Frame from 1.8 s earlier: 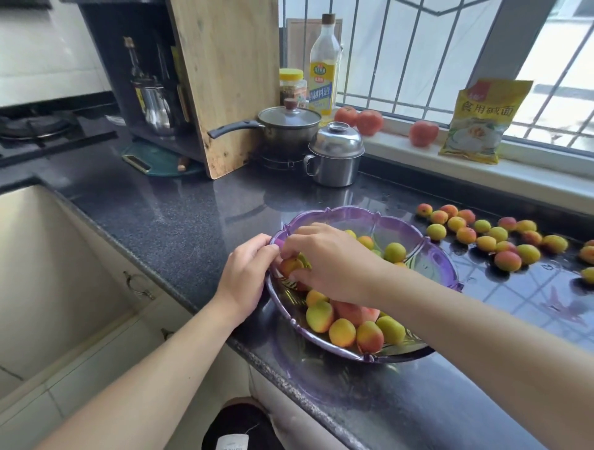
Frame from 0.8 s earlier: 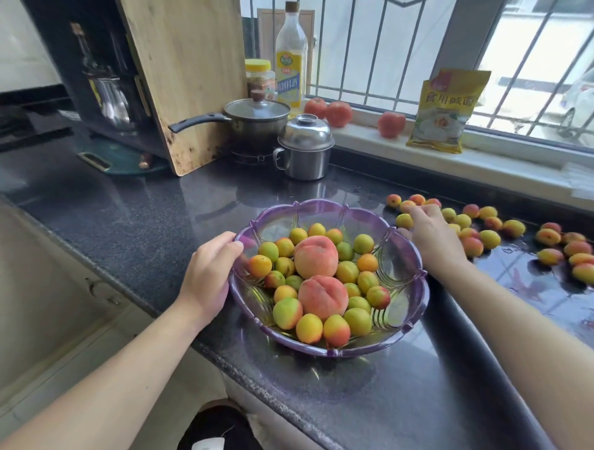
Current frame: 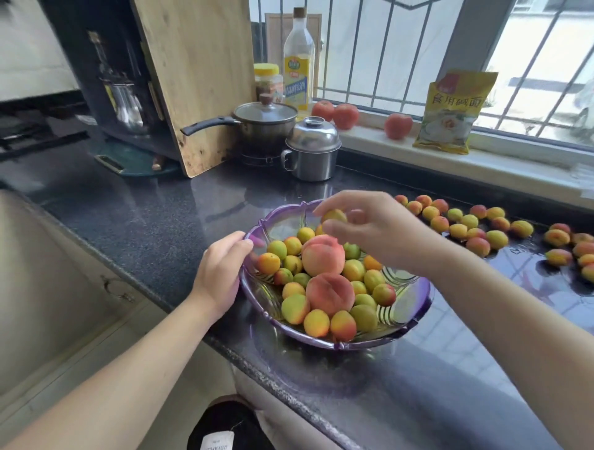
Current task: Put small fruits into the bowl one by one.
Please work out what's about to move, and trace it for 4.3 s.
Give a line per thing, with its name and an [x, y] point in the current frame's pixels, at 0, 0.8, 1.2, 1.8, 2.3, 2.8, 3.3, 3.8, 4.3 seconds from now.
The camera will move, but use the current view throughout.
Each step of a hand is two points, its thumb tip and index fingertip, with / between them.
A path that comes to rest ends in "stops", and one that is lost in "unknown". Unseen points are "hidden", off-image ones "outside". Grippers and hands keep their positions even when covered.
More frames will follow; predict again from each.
small yellow fruit: [334, 219] [275, 281] [275, 283] [286, 289] stops
small green and red fruit: [401, 200] [401, 200] [401, 200] [401, 200] [356, 227] [300, 261] [272, 296] [335, 320] [335, 320]
left hand: [247, 237]/[264, 252] [249, 239]/[262, 256] [249, 238]/[265, 254] [248, 237]/[264, 251] [246, 236]/[266, 251] [248, 237]/[267, 248] [249, 237]/[264, 252] [251, 238]/[272, 243] [303, 266]/[314, 248]
right hand: [323, 223]/[315, 211] [265, 284]/[263, 264] [271, 279]/[282, 267] [422, 212]/[416, 205] [392, 189]/[390, 181] [310, 264]/[285, 254] [271, 297]/[255, 283] [378, 225]/[368, 220] [493, 264]/[500, 245]

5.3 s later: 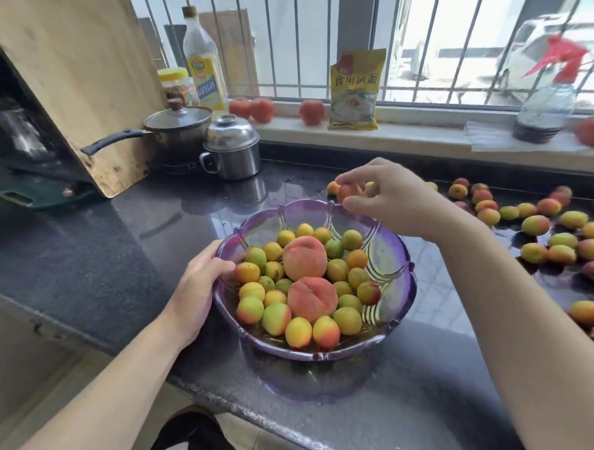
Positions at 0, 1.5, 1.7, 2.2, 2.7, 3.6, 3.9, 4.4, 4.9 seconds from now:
small yellow fruit with red blush: [349, 193] [337, 224] stops
small green and red fruit: [404, 202] [404, 202] [409, 202] [402, 168] [369, 214] [368, 243] stops
small yellow-green blushed fruit: [388, 203] [388, 203] [388, 203] [388, 203] [388, 203] hidden hidden [389, 202] [418, 188]
right hand: [341, 197]/[334, 179] [400, 208]/[405, 186] [405, 202]/[410, 192] [395, 175]/[400, 167] [362, 231]/[346, 213] [372, 248]/[357, 228] [375, 218]/[365, 199] [376, 211]/[388, 193] [405, 196]/[412, 177]

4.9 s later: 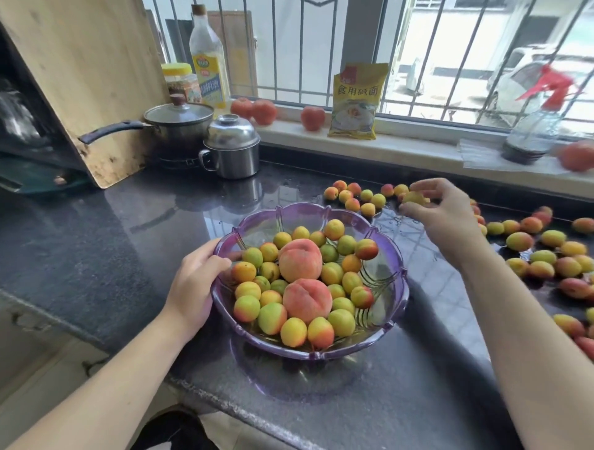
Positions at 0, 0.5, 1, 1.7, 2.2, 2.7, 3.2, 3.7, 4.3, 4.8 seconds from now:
small yellow-green blushed fruit: [414, 199] [371, 268] [361, 268] stops
small dark red and yellow fruit: [368, 210] [368, 210] [368, 210] [368, 210] [369, 207] [374, 256] [375, 277] stops
small orange-yellow fruit: [353, 205] [353, 205] [353, 205] [353, 205] [353, 205] [353, 205] [353, 205] [353, 205] [352, 203] [387, 196]
right hand: [401, 206]/[409, 188] [361, 267]/[354, 252] [371, 257]/[364, 255] [396, 223]/[390, 208] [362, 210]/[366, 202] [373, 268]/[360, 247] [369, 275]/[363, 262] [393, 218]/[395, 219] [343, 210]/[351, 193] [384, 203]/[375, 184]

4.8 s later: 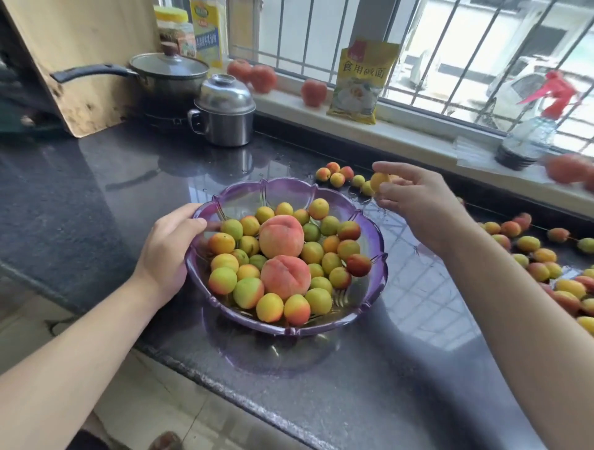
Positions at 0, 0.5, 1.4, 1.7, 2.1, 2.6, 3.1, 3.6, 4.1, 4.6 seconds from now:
small orange-yellow fruit: [380, 182] [345, 286] [342, 290] stops
small yellow fruit with red blush: [337, 180] [337, 180] [337, 180] [337, 180] [337, 179] [364, 175] [357, 250] [359, 274] [363, 272] [363, 272]
left hand: [200, 219]/[222, 216] [199, 225]/[221, 217] [191, 198]/[212, 224] [194, 202]/[219, 217] [199, 208]/[224, 223] [197, 205]/[220, 221] [196, 204]/[219, 220] [193, 207]/[211, 230] [197, 209]/[219, 216] [197, 210]/[221, 215]
right hand: [376, 189]/[370, 169] [344, 285]/[343, 274] [409, 197]/[403, 202] [374, 200]/[365, 194] [335, 185]/[341, 173] [361, 176]/[369, 168] [349, 252]/[355, 244] [353, 272]/[368, 265] [374, 184]/[368, 189] [339, 177]/[314, 163]

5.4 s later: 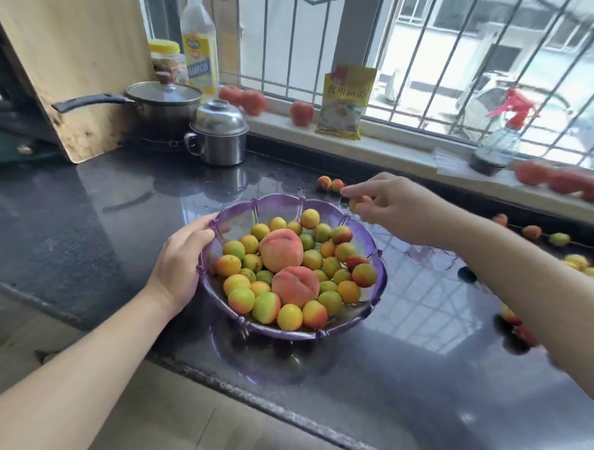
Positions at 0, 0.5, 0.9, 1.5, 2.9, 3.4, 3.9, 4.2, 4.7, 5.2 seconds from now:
purple translucent bowl: [292, 266] [293, 279] [293, 279] [294, 279] [239, 225] [270, 237] stops
small yellow-green and orange fruit: [358, 203] [368, 276] [367, 285] [363, 282] [305, 203] stops
small yellow and orange fruit: [324, 183] [324, 183] [324, 183] [324, 183] [321, 179] [325, 184] [321, 208] stops
left hand: [207, 228]/[228, 217] [190, 217]/[215, 233] [211, 233]/[226, 239] [208, 236]/[226, 218] [176, 201]/[202, 191] [200, 219]/[200, 190] [198, 224]/[214, 195] [197, 222]/[213, 194] [196, 216]/[211, 191] [196, 215]/[213, 191]
right hand: [352, 203]/[336, 194] [375, 282]/[348, 271] [386, 277]/[360, 272] [364, 290]/[355, 274] [327, 188]/[322, 178] [321, 180]/[309, 173] [321, 209]/[315, 194] [319, 208]/[314, 193] [374, 205]/[370, 196] [333, 193]/[330, 173]

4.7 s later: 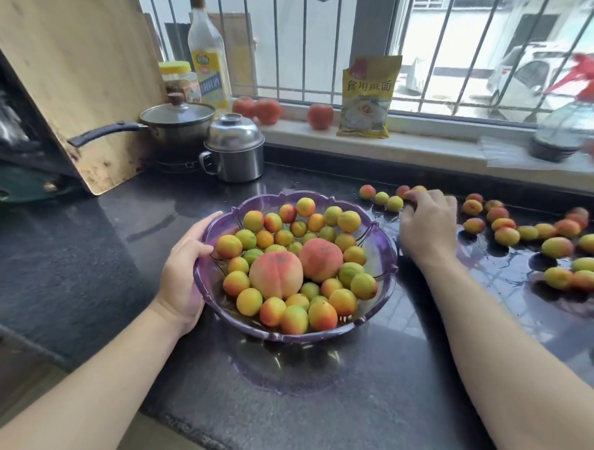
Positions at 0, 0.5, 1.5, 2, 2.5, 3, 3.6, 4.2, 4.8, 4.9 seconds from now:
small red and yellow fruit: [368, 192] [369, 190] [393, 178] [373, 231] [364, 236] stops
small yellow-green fruit: [381, 199] [381, 199] [381, 199] [381, 199] [381, 199] [381, 199] [377, 200] [412, 191] [372, 255] [371, 255]
right hand: [414, 212]/[408, 201] [363, 201]/[357, 179] [392, 182]/[392, 164] [373, 240]/[363, 221] [367, 239]/[360, 225] [407, 223]/[401, 205] [380, 208]/[374, 197] [421, 178]/[399, 198] [365, 255]/[365, 245] [367, 255]/[368, 249]

